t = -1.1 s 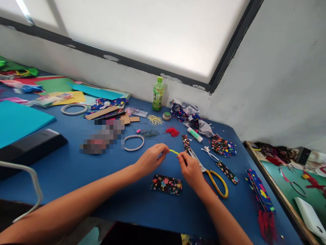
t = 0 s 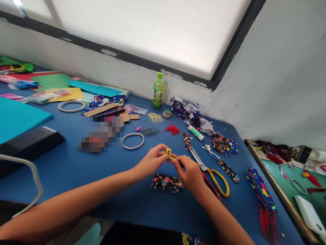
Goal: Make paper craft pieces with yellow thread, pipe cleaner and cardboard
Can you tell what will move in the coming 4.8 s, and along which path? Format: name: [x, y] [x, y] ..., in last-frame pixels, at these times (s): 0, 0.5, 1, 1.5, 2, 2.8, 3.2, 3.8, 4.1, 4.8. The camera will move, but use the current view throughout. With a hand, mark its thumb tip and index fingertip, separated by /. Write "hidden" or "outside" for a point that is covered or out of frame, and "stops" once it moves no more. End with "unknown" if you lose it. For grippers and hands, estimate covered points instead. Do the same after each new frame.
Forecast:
yellow pipe cleaner: [169, 153] [173, 153] [172, 170] [176, 159] [175, 156] [175, 167] [177, 159] [178, 161] [183, 152] [174, 155]
left hand: [173, 154]/[170, 152] [176, 156]/[175, 155] [177, 172]/[172, 166] [174, 160]/[175, 162] [173, 157]/[172, 160] [174, 163]/[174, 167] [176, 162]/[180, 159] [175, 163]/[176, 166] [168, 149]/[168, 152] [169, 153]/[171, 153]
right hand: [174, 161]/[172, 162] [177, 159]/[174, 157] [173, 169]/[167, 165] [176, 162]/[173, 161] [180, 157]/[177, 157] [173, 167]/[172, 163] [177, 160]/[175, 159] [182, 158]/[180, 156] [195, 150]/[197, 150] [178, 161]/[174, 158]

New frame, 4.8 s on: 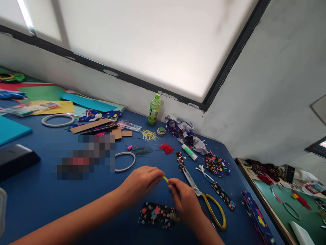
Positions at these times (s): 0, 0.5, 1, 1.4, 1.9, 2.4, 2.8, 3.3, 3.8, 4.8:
yellow pipe cleaner: [166, 180] [165, 187] [169, 186] [166, 197] [165, 198] [152, 208] [154, 210] [167, 190] stops
left hand: [162, 177]/[164, 177] [159, 184]/[162, 187] [165, 187]/[166, 190] [167, 186]/[167, 190] [168, 183]/[170, 185] [171, 183]/[168, 193] [171, 199]/[167, 205] [174, 197]/[166, 209] [170, 191]/[161, 209] [167, 192]/[159, 206]
right hand: [171, 186]/[166, 183] [168, 188]/[164, 192] [170, 184]/[165, 189] [169, 186]/[163, 178] [169, 188]/[163, 174] [167, 187]/[161, 183] [167, 188]/[162, 189] [172, 182]/[167, 180] [169, 188]/[163, 191] [171, 185]/[166, 184]

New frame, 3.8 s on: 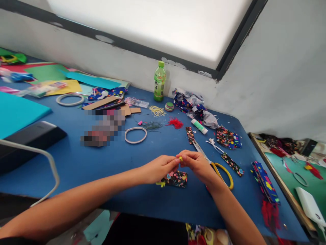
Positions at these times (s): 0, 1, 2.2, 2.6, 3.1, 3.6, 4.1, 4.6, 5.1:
yellow pipe cleaner: [180, 159] [178, 158] [177, 159] [177, 160] [172, 174] [176, 167] [180, 162] [179, 150] [186, 151]
left hand: [182, 159]/[174, 173] [179, 160]/[172, 171] [177, 157]/[177, 168] [178, 160]/[184, 165] [178, 157]/[176, 175] [180, 157]/[179, 160] [180, 156]/[179, 159] [178, 152]/[178, 148] [177, 150]/[174, 148]
right hand: [181, 157]/[176, 159] [183, 154]/[178, 153] [179, 159]/[176, 157] [179, 163]/[178, 158] [182, 161]/[178, 156] [183, 158]/[180, 158] [184, 154]/[181, 153] [179, 156]/[174, 160] [185, 174]/[182, 143]

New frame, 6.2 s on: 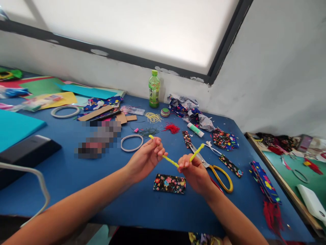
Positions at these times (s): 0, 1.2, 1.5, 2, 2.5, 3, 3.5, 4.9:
yellow pipe cleaner: [176, 164] [177, 158] [177, 158] [171, 156] [174, 154] [155, 170] [155, 150] [160, 161]
left hand: [161, 138]/[158, 144] [166, 142]/[162, 156] [169, 148]/[153, 159] [171, 152]/[169, 162] [173, 155]/[173, 168] [178, 180]/[170, 187] [176, 161]/[173, 166] [160, 142]/[165, 139]
right hand: [188, 162]/[187, 166] [196, 144]/[194, 151] [195, 147]/[192, 150] [174, 160]/[175, 153] [179, 157]/[176, 154] [170, 173]/[166, 175] [177, 160]/[174, 158] [182, 164]/[178, 170]

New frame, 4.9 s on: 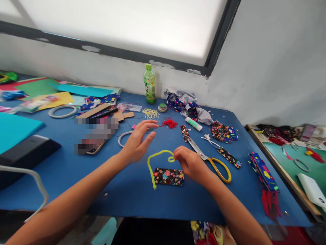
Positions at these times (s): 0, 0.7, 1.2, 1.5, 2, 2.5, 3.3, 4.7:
yellow pipe cleaner: [157, 154] [170, 159] [169, 166] [166, 162] [172, 160] [174, 157] [171, 155] [169, 150]
left hand: [156, 136]/[161, 134] [169, 160]/[175, 158] [179, 180]/[174, 175] [178, 167]/[172, 174] [178, 169]/[178, 176] [171, 168]/[165, 176] [170, 155]/[172, 160] [168, 148]/[171, 152]
right hand: [178, 157]/[175, 162] [178, 157]/[176, 161] [176, 158]/[182, 169] [178, 159]/[183, 170] [186, 153]/[189, 164] [191, 142]/[194, 150] [174, 155]/[172, 155] [169, 160]/[165, 158]

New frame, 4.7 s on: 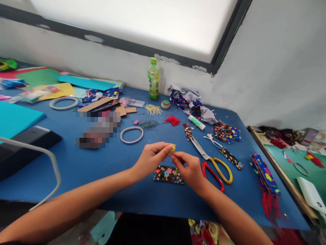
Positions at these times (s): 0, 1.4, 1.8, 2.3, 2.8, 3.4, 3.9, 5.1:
yellow pipe cleaner: [173, 148] [173, 150] [174, 150] [171, 150] [165, 142] [169, 152] [174, 148] [177, 150]
left hand: [172, 147]/[175, 150] [177, 151]/[176, 152] [177, 150]/[176, 154] [177, 149]/[174, 153] [171, 139]/[169, 141] [176, 149]/[175, 154] [172, 154]/[175, 156] [176, 157]/[177, 157]
right hand: [173, 158]/[168, 156] [178, 152]/[176, 158] [177, 153]/[174, 157] [168, 157]/[167, 162] [162, 163]/[166, 171] [173, 152]/[173, 148] [181, 146]/[181, 148] [175, 154]/[175, 154]

